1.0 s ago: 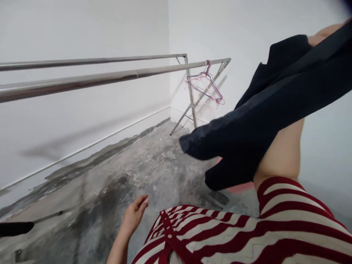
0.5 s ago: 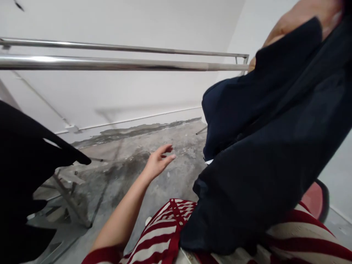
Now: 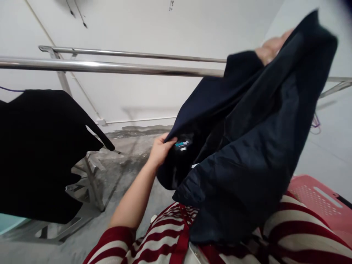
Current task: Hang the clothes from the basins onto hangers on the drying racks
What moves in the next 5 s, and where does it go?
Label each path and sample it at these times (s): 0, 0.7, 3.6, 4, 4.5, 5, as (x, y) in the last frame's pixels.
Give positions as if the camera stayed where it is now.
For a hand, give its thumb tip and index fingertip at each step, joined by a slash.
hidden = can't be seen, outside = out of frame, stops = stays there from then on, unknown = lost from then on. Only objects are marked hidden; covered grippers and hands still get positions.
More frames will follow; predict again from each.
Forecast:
navy blue jacket: (247, 143) (179, 153) (180, 180) (164, 163) (176, 147) (184, 166)
light pink plastic hanger: (298, 106) (298, 106) (260, 143) (227, 158) (211, 164) (218, 154)
left hand: (179, 139)/(178, 140) (166, 112)/(166, 116) (162, 137)/(161, 128) (165, 129)/(161, 126) (184, 160)/(186, 151) (182, 147)/(174, 146)
right hand: (320, 50)/(286, 64) (225, 132)/(222, 129) (249, 143)/(251, 141) (228, 157)/(221, 158) (199, 155)/(195, 157) (224, 141)/(221, 139)

